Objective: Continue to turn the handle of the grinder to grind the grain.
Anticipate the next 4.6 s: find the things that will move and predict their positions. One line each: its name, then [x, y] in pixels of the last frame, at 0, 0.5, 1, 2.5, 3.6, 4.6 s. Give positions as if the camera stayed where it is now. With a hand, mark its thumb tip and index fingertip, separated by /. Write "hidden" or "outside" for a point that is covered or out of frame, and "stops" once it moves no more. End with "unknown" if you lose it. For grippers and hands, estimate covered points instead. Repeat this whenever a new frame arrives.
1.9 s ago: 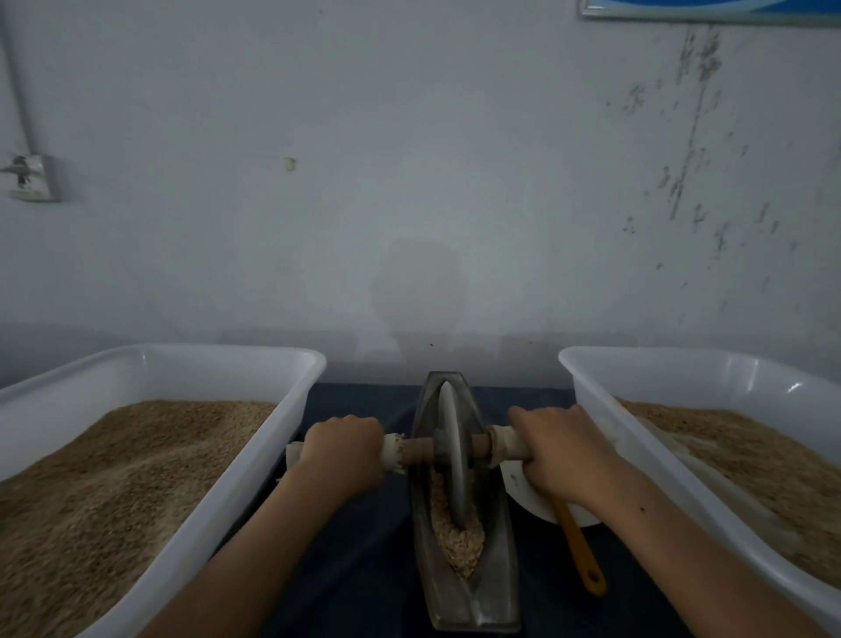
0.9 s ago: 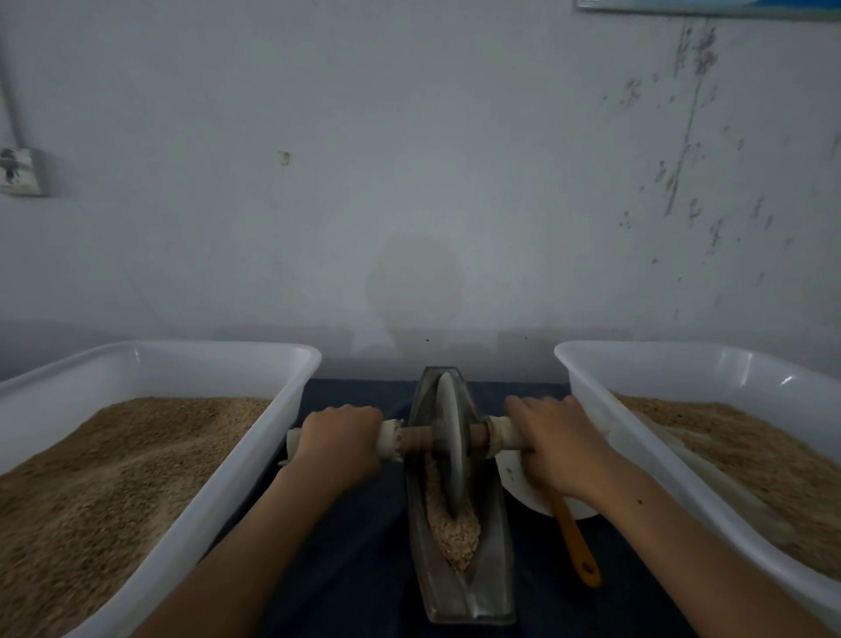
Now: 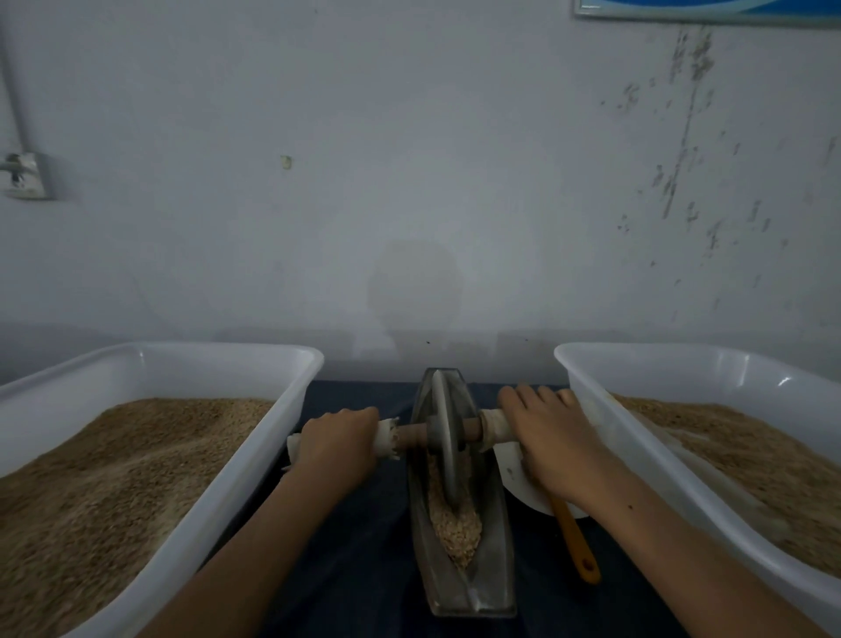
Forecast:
left hand: [375, 442]/[371, 428] [370, 464]/[368, 441] [382, 426]/[380, 411] [376, 428]/[375, 414] [370, 449]/[370, 431] [369, 455]/[370, 434]
right hand: [526, 432]/[496, 400] [506, 443]/[518, 437] [513, 429]/[502, 402] [524, 429]/[506, 404] [520, 432]/[506, 415] [520, 433]/[513, 424]

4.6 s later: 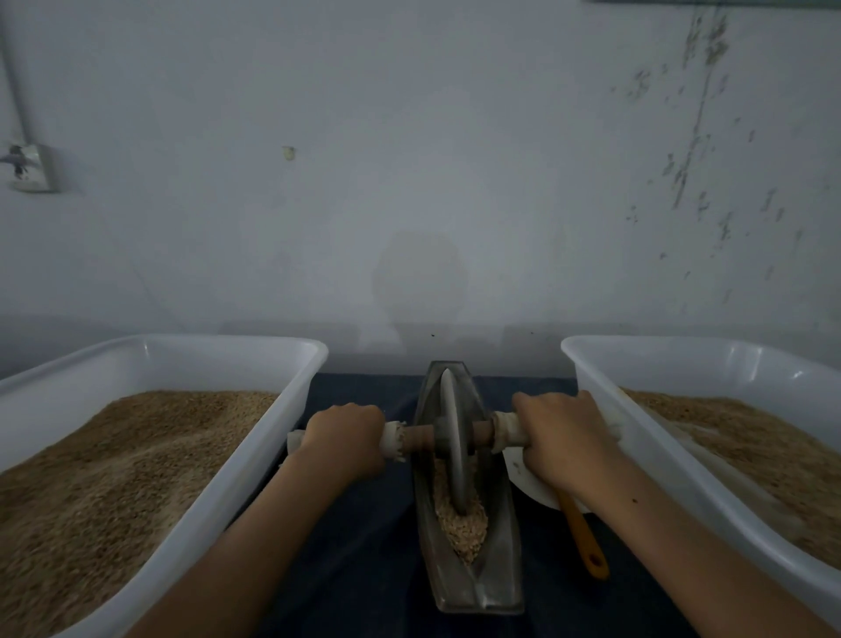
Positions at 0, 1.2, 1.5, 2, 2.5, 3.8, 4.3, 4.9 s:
left hand: [373, 448]/[374, 427] [382, 422]/[383, 405] [380, 441]/[378, 421] [381, 424]/[380, 413] [374, 469]/[373, 441] [387, 425]/[386, 410] [375, 473]/[376, 447] [383, 453]/[385, 430]
right hand: [526, 426]/[519, 417] [527, 420]/[512, 400] [528, 428]/[522, 424] [530, 417]/[510, 398] [530, 431]/[530, 433] [535, 419]/[510, 394] [530, 421]/[515, 417] [528, 430]/[519, 422]

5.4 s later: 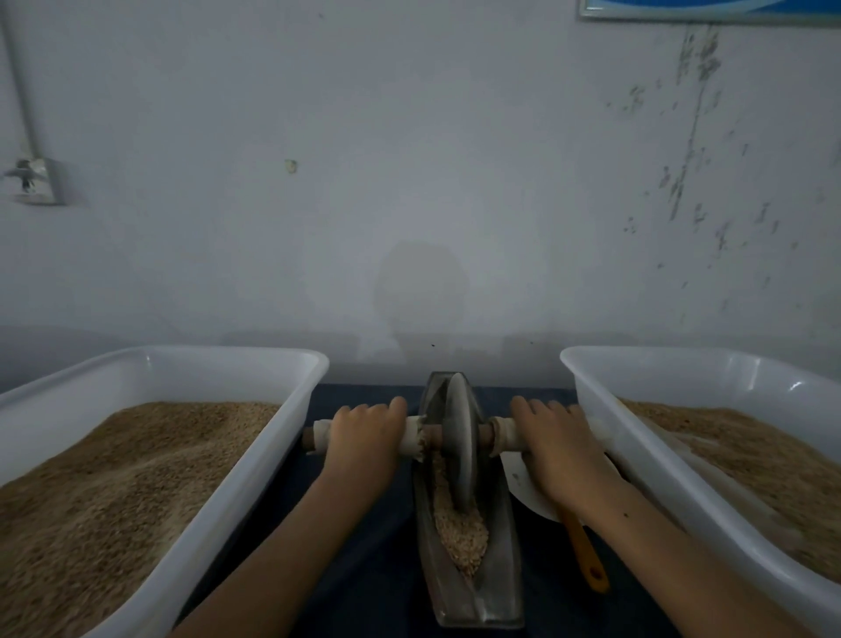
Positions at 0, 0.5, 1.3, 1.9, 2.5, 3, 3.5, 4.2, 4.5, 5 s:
metal grinding wheel with axle handles: [460, 437] [465, 456] [463, 456] [461, 449] [461, 439] [462, 451] [461, 447] [462, 440] [465, 453] [459, 440]
left hand: [401, 430]/[401, 412] [398, 462]/[397, 433] [407, 468]/[408, 434] [405, 460]/[407, 438] [416, 450]/[413, 418] [407, 461]/[406, 436] [403, 454]/[396, 433] [406, 439]/[398, 420] [398, 464]/[394, 443] [405, 442]/[398, 423]
right hand: [521, 439]/[506, 409] [531, 453]/[527, 455] [527, 462]/[518, 457] [521, 454]/[513, 445] [519, 437]/[503, 417] [524, 452]/[515, 448] [520, 451]/[513, 440] [520, 442]/[510, 429] [522, 458]/[513, 453] [513, 437]/[506, 425]

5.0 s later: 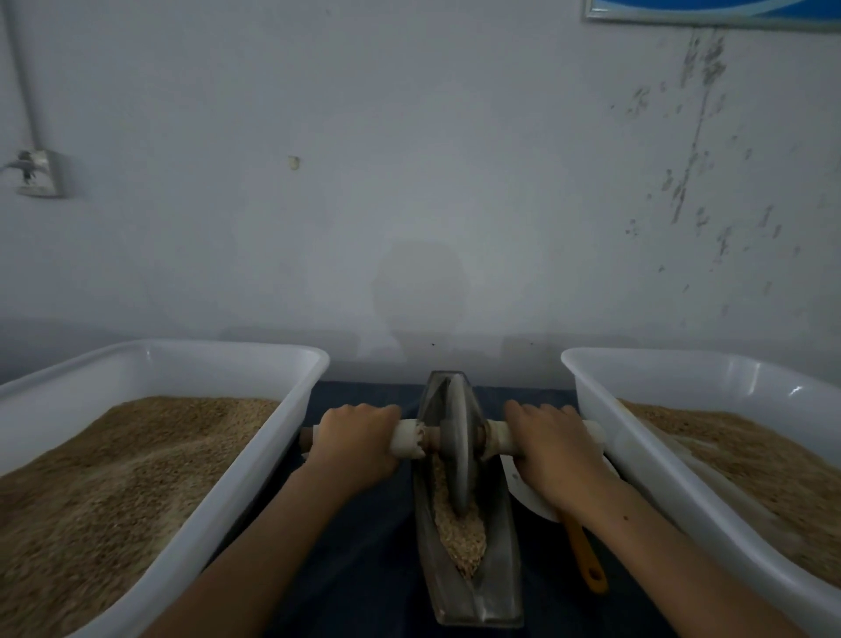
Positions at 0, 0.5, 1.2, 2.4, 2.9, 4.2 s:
left hand: [405, 441]/[397, 421] [403, 447]/[399, 429] [398, 462]/[398, 440] [407, 439]/[399, 424] [403, 444]/[397, 428] [394, 461]/[397, 442]
right hand: [513, 437]/[506, 424] [520, 439]/[514, 437] [517, 453]/[513, 447] [520, 440]/[508, 432] [522, 435]/[504, 426] [525, 456]/[522, 451]

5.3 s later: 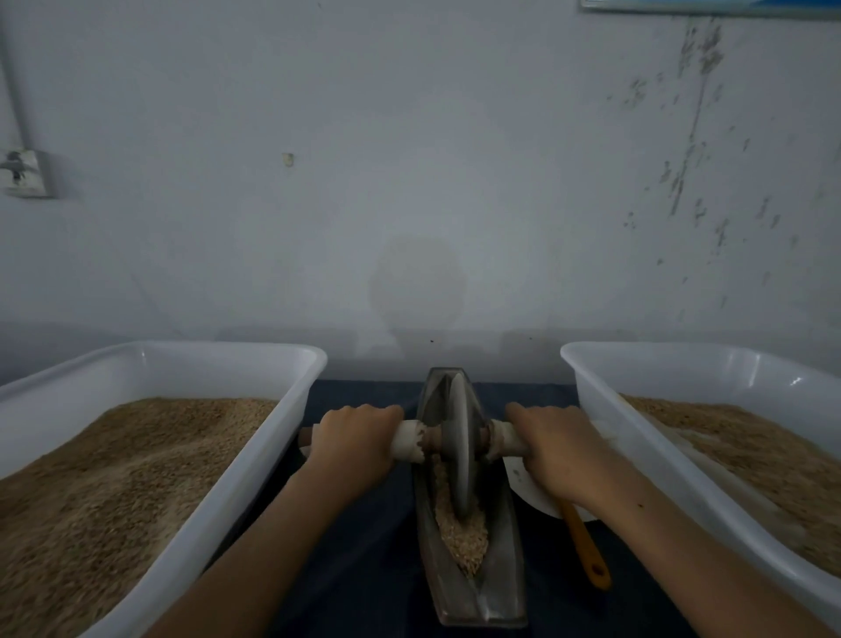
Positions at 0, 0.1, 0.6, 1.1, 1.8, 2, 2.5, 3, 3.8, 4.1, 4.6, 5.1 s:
left hand: [401, 437]/[398, 419] [403, 429]/[400, 411] [394, 457]/[398, 438] [403, 432]/[398, 412] [400, 427]/[396, 410] [394, 450]/[394, 428] [398, 431]/[393, 414] [384, 463]/[380, 443] [387, 461]/[382, 437] [389, 432]/[383, 417] [378, 478]/[376, 450] [390, 435]/[385, 415]
right hand: [525, 433]/[513, 428] [525, 427]/[506, 416] [523, 447]/[525, 449] [524, 433]/[511, 422] [524, 434]/[505, 411] [524, 442]/[515, 432] [522, 436]/[504, 410] [522, 447]/[517, 442] [531, 461]/[524, 455] [524, 428]/[500, 399] [522, 443]/[522, 443] [524, 431]/[504, 404]

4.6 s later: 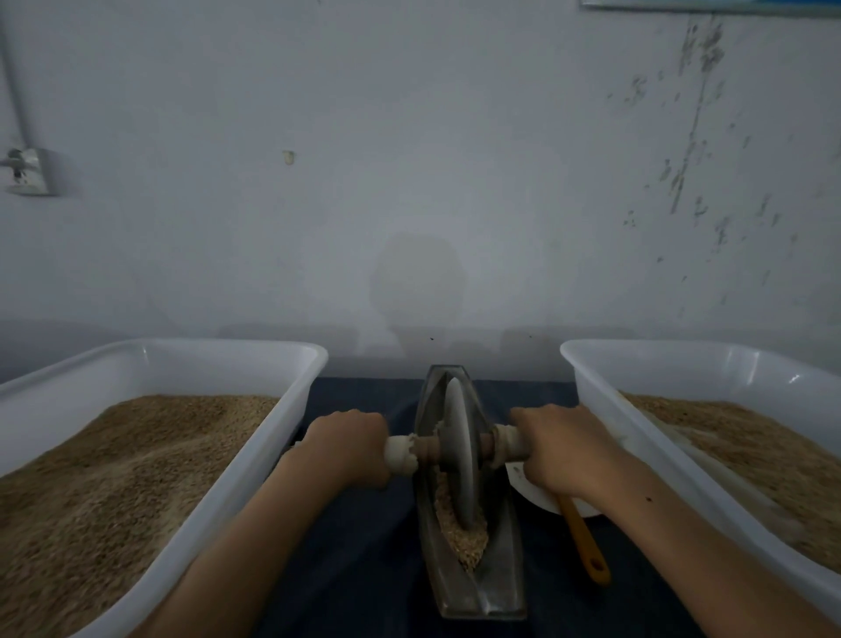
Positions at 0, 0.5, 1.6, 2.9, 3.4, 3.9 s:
metal grinding wheel with axle handles: [460, 449] [457, 430] [458, 445] [460, 430] [463, 440] [461, 442]
left hand: [379, 474]/[377, 447] [390, 432]/[386, 412] [380, 464]/[379, 440] [398, 425]/[392, 408] [394, 440]/[390, 421] [395, 447]/[392, 428]
right hand: [521, 439]/[521, 440] [523, 428]/[503, 401] [521, 439]/[523, 436] [527, 426]/[508, 408] [527, 436]/[521, 436] [523, 440]/[517, 435]

